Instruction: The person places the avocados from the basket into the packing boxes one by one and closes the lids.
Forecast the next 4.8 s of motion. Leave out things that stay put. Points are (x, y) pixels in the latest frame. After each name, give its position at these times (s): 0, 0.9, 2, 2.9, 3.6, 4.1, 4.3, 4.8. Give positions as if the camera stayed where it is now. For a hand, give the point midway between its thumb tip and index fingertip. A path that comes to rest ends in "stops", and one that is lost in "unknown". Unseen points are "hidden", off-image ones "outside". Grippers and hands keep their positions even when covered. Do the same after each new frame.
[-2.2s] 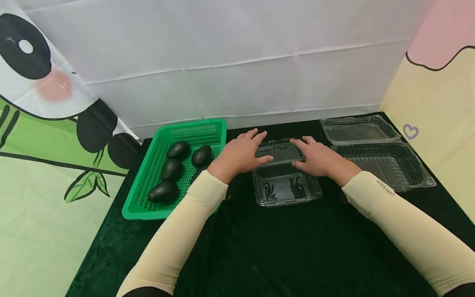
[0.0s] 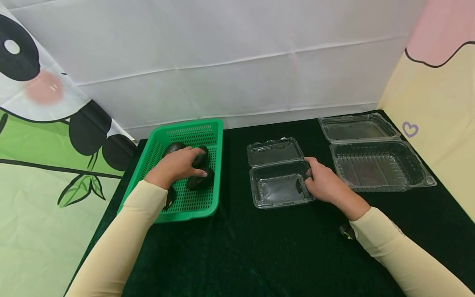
dark avocado: (200, 180) (200, 180) (204, 176) (197, 161) (217, 154) (245, 163) (254, 165) (266, 174)
left hand: (199, 164) (204, 173) (201, 177) (196, 162) (218, 157) (244, 164) (252, 167) (264, 175)

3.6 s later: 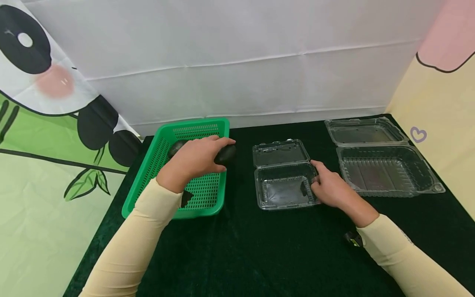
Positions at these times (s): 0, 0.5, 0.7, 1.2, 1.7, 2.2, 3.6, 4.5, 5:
dark avocado: (225, 153) (253, 163) (262, 166) (273, 175) (281, 180) (279, 186) (277, 184) (272, 181) (272, 181)
left hand: (224, 156) (251, 164) (259, 167) (270, 175) (276, 182) (275, 181) (268, 174) (235, 156) (220, 146)

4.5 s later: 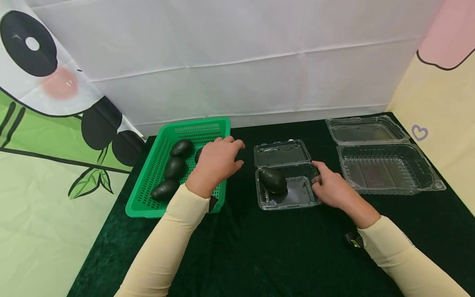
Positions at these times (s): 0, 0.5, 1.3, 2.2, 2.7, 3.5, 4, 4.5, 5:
dark avocado: (200, 155) (200, 155) (200, 155) (200, 155) (209, 147) (209, 147) (207, 146) (207, 137) (223, 127)
left hand: (236, 155) (220, 145) (204, 143) (207, 147) (206, 150) (205, 150) (203, 149) (203, 140) (221, 133)

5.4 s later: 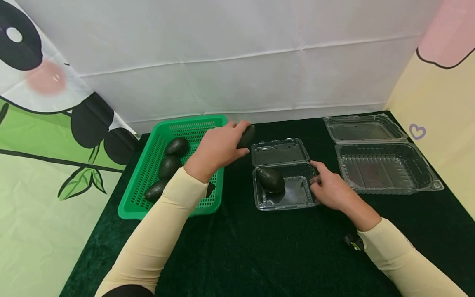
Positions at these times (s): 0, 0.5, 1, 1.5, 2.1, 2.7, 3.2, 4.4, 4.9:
dark avocado: (246, 137) (271, 149) (289, 160) (294, 174) (293, 188) (292, 192) (292, 193) (297, 188) (297, 186)
left hand: (243, 138) (267, 148) (283, 162) (289, 176) (288, 189) (286, 195) stops

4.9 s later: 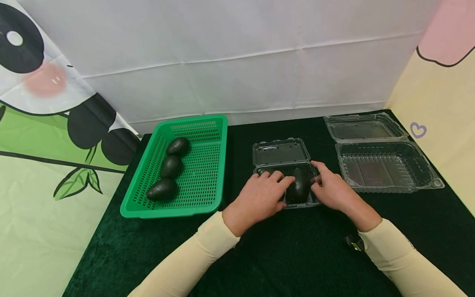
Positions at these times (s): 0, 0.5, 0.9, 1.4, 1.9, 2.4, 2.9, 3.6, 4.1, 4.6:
left hand: (283, 192) (282, 183) (279, 177) (275, 166) (265, 158) (261, 155) (258, 154) (260, 152) (260, 148) unknown
right hand: (304, 172) (304, 172) (304, 171) (304, 167) (302, 157) (295, 150) (294, 147) (293, 147) (294, 145) (298, 144)

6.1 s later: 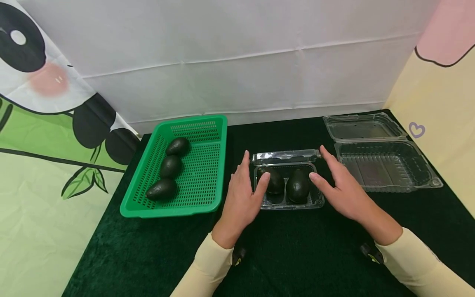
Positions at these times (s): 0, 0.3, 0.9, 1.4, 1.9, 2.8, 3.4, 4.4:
left hand: (250, 161) (251, 171) (253, 188) unknown

